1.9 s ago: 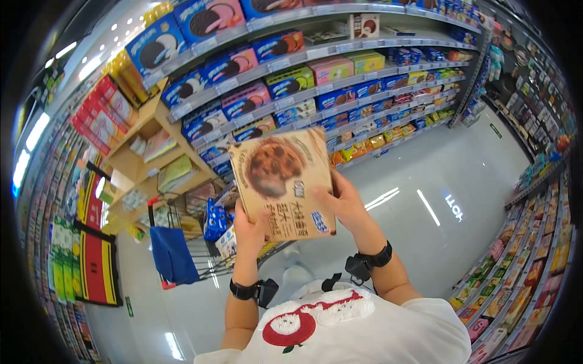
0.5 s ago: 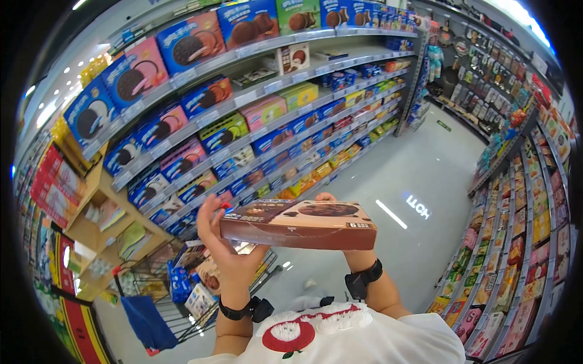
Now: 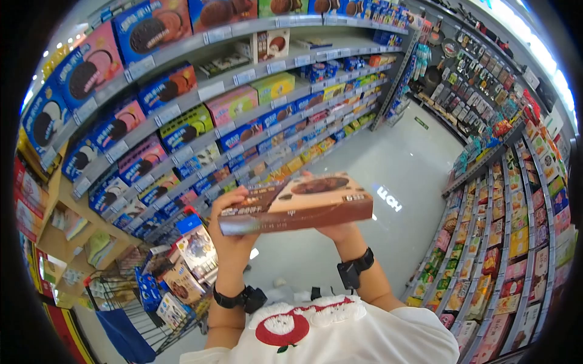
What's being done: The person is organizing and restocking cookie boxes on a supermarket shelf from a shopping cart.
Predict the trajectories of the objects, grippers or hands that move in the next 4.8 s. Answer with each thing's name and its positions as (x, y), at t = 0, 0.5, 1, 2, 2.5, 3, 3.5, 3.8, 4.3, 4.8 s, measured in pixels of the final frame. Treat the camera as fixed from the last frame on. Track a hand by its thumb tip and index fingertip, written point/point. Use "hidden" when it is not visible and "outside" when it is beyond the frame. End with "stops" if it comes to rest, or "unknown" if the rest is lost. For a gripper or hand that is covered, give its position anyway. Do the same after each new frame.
brown and tan chocolate chip cookie box: (296, 204) (326, 181) (365, 172) (353, 133) (357, 145) (415, 163) (404, 137) (386, 109) (373, 86) (379, 71)
left hand: (266, 220)/(241, 198) (304, 195)/(284, 179) (352, 184)/(342, 164) (331, 162)/(315, 146) (326, 145)/(334, 141) (388, 161)/(393, 165) (376, 128)/(384, 132) (369, 91)/(370, 95) (351, 73)/(355, 77) (368, 56)/(368, 57)
right hand: (338, 183)/(304, 173) (367, 159)/(336, 157) (385, 153)/(360, 153) (364, 168)/(352, 151) (375, 188)/(371, 168) (423, 161)/(434, 136) (417, 137)/(421, 133) (400, 108)/(397, 108) (390, 82)/(384, 83) (386, 71)/(379, 71)

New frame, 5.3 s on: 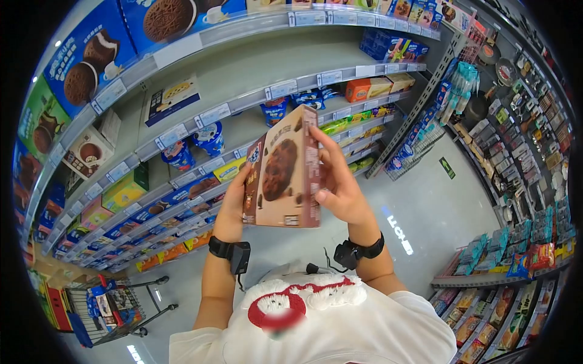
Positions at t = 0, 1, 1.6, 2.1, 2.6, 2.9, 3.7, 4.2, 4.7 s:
brown and tan chocolate chip cookie box: (282, 170) (327, 181) (309, 183) (313, 180) (301, 147) (273, 92) (233, 74) (222, 79) (218, 78)
left hand: (248, 163)/(264, 161) (329, 191)/(324, 169) (307, 190)/(302, 170) (310, 189)/(305, 170) (274, 139)/(268, 133) (243, 90)/(230, 76) (204, 74)/(202, 68) (197, 79)/(193, 72) (205, 93)/(195, 71)
right hand: (318, 194)/(321, 129) (335, 171)/(331, 168) (319, 164)/(309, 168) (326, 177)/(318, 161) (327, 152)/(329, 142) (315, 87)/(319, 81) (255, 52)/(254, 54) (238, 59)/(237, 62) (223, 79)/(225, 65)

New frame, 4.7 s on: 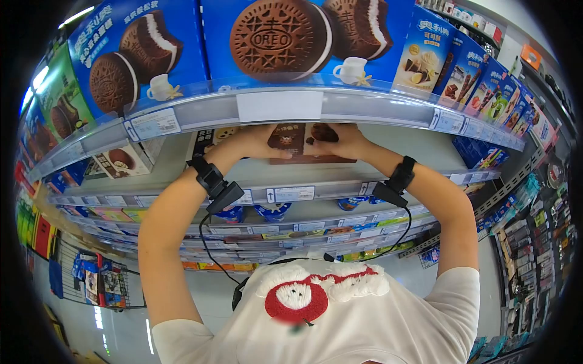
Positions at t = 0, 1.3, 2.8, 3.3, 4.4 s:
left hand: (289, 158)/(281, 117) (263, 189)/(256, 169) (131, 363)/(135, 363) (88, 316)/(90, 316) (81, 274)/(84, 276)
right hand: (315, 145)/(318, 122) (352, 188)/(354, 162) (128, 342)/(129, 339) (77, 290)/(79, 290) (84, 267)/(87, 267)

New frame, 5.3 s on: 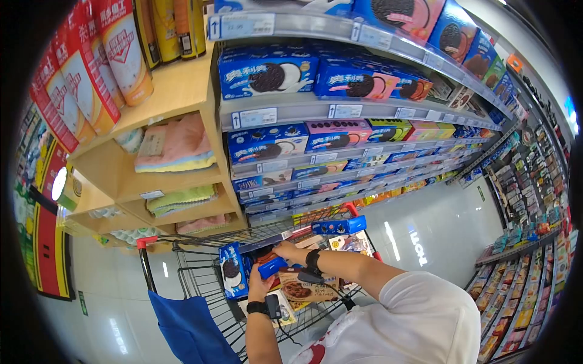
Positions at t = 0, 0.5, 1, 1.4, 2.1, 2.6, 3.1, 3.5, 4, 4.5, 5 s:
blue and brown chocolate Oreo box: (271, 264) (282, 273) (438, 299) (471, 335) outside (476, 335) (493, 268) (495, 189) (463, 132) (425, 90) (422, 92)
left hand: (257, 263)/(262, 264) (288, 280)/(290, 277) (445, 313)/(428, 305) outside/(449, 340) outside (486, 337)/(487, 357) (511, 278)/(517, 272) (493, 214)/(499, 200) (452, 145)/(450, 134) (412, 104)/(402, 94) (408, 102)/(403, 91)
right hand: (272, 250)/(277, 254) (292, 257)/(291, 258) (454, 263)/(440, 267) (500, 297)/(488, 310) (481, 350)/(464, 361) (463, 332)/(448, 345) (481, 242)/(471, 246) (495, 185)/(489, 169) (466, 137)/(479, 120) (437, 102)/(444, 83) (432, 102)/(438, 85)

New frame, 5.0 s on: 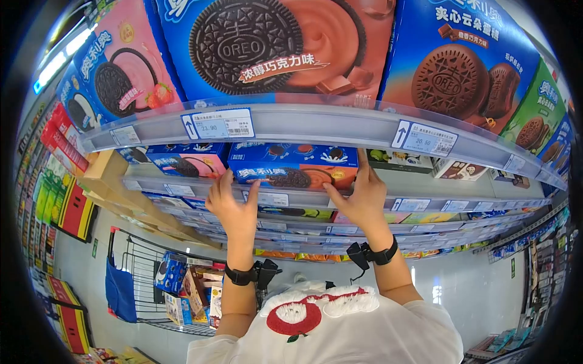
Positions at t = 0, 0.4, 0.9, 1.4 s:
blue and brown chocolate Oreo box: (293, 167) (293, 165) (287, 161) (283, 161)
left hand: (256, 185)/(231, 172) (257, 184)/(232, 167) (268, 184)/(242, 161) (269, 192)/(244, 165)
right hand: (328, 184)/(361, 147) (331, 178)/(362, 144) (324, 173)/(355, 142) (321, 175)/(352, 140)

